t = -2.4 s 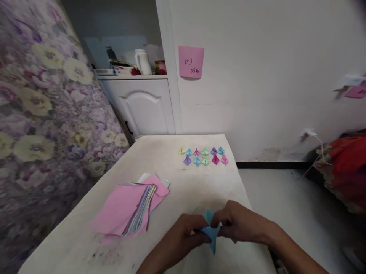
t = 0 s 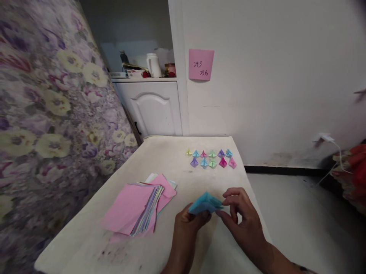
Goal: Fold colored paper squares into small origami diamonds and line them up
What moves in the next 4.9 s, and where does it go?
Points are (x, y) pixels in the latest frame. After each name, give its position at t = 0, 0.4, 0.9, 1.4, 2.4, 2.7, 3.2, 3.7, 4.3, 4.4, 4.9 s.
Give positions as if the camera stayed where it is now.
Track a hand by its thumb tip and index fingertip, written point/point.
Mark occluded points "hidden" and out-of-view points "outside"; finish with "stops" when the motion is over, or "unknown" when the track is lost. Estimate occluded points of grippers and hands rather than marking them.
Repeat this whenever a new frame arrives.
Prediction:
blue origami paper: (206, 204) (207, 204) (210, 204) (208, 205) (205, 204) (208, 207) (206, 208) (216, 216) (215, 219) (214, 219) (205, 214)
left hand: (209, 212)/(209, 209) (211, 212)/(211, 208) (216, 213)/(214, 209) (215, 212)/(214, 204) (211, 215)/(211, 205) (211, 215)/(212, 208) (210, 214)/(212, 209) (219, 222)/(220, 215) (215, 219)/(211, 211) (214, 218)/(210, 215) (209, 210)/(208, 215)
right hand: (222, 210)/(223, 206) (221, 210)/(219, 206) (220, 208)/(219, 202) (219, 210)/(214, 208) (222, 217)/(210, 213) (213, 211)/(216, 212) (212, 208)/(214, 208) (216, 206)/(218, 213) (212, 212)/(215, 215) (213, 210)/(217, 213) (210, 215)/(215, 217)

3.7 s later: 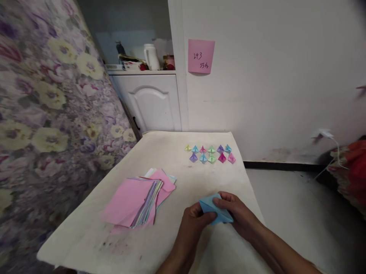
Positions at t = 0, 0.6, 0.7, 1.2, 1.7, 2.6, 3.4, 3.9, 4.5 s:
blue origami paper: (214, 209) (213, 212) (213, 212) (204, 207) (207, 203) (206, 202) (203, 201) (207, 201) (209, 201)
left hand: (218, 214)/(219, 208) (214, 212)/(210, 204) (213, 211)/(209, 208) (208, 203)/(207, 208) (212, 208)/(211, 211) (209, 206)/(210, 208) (209, 206)/(211, 204) (207, 203)/(211, 199) (210, 206)/(213, 197)
right hand: (214, 200)/(217, 206) (211, 205)/(214, 208) (212, 204)/(216, 206) (209, 208)/(213, 210) (212, 206)/(216, 208) (219, 205)/(214, 204) (218, 206)/(212, 204) stops

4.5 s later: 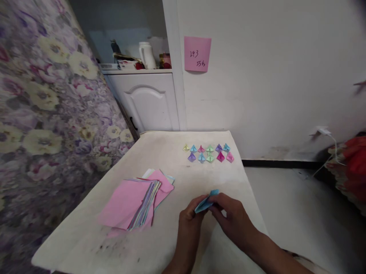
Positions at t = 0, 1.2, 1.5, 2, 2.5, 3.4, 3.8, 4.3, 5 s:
blue origami paper: (206, 202) (211, 202) (208, 202) (205, 203) (205, 208) (206, 208) (204, 206) (207, 210) (201, 205)
left hand: (208, 207)/(211, 197) (206, 210)/(208, 200) (204, 207)/(205, 202) (201, 205)/(200, 205) (205, 209)/(204, 213) (211, 213)/(212, 215) (208, 211)/(209, 214) (211, 212)/(212, 216) (203, 209)/(206, 214)
right hand: (213, 207)/(207, 206) (215, 211)/(207, 215) (212, 211)/(207, 217) (211, 207)/(209, 202) (207, 208)/(210, 209) (209, 207)/(210, 207) (211, 204)/(211, 200) (209, 205)/(212, 209) (210, 214)/(201, 216)

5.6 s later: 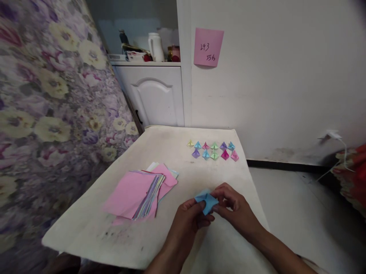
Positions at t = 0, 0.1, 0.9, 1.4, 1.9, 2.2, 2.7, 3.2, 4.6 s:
blue origami paper: (207, 201) (206, 201) (207, 200) (206, 201) (204, 202) (200, 201) (198, 197) (212, 208) (211, 211)
left hand: (207, 202)/(211, 202) (208, 202)/(212, 202) (211, 203)/(213, 203) (211, 208)/(212, 207) (211, 211)/(212, 210) (208, 208)/(209, 207) (198, 200)/(200, 203) (214, 214)/(215, 216) (212, 211)/(207, 213)
right hand: (213, 206)/(210, 199) (213, 203)/(211, 197) (212, 205)/(216, 199) (212, 203)/(213, 200) (214, 211)/(205, 208) (213, 216)/(199, 207) (209, 217)/(194, 210) (213, 199)/(214, 201) (212, 208)/(214, 211)

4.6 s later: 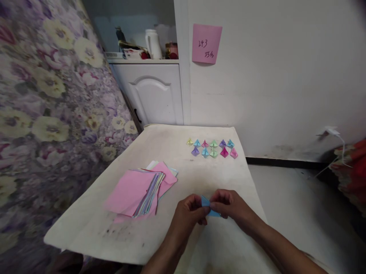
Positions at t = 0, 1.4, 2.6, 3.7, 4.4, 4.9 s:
blue origami paper: (210, 207) (210, 196) (209, 201) (208, 205) (211, 202) (212, 199)
left hand: (211, 207)/(206, 209) (209, 202)/(207, 204) (211, 204)/(209, 204) (213, 209)/(211, 207) (212, 206)/(209, 206) (207, 201)/(206, 200)
right hand: (211, 204)/(213, 207) (211, 200)/(214, 203) (212, 201)/(216, 204) (215, 202)/(217, 205) (222, 204)/(214, 207) (219, 204)/(210, 206)

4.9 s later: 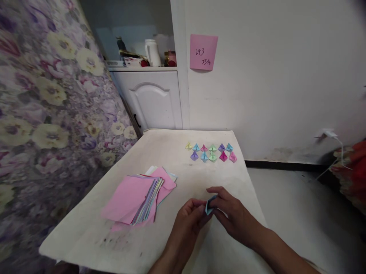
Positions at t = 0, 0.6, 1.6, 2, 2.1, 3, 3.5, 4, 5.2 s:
blue origami paper: (210, 205) (211, 202) (210, 207) (209, 206) (209, 206) (206, 206) (207, 207) (203, 207) (202, 204)
left hand: (205, 207)/(205, 206) (208, 209)/(209, 200) (208, 207)/(207, 205) (210, 207)/(210, 212) (209, 208)/(210, 212) (212, 210)/(210, 211) (212, 211)/(211, 214) (208, 213)/(209, 212) (204, 207)/(204, 208)
right hand: (218, 210)/(209, 212) (215, 212)/(208, 211) (211, 204)/(217, 209) (211, 204)/(217, 209) (211, 205)/(217, 209) (215, 207)/(214, 204) (213, 208)/(212, 210) (215, 212)/(206, 213) (213, 207)/(208, 200)

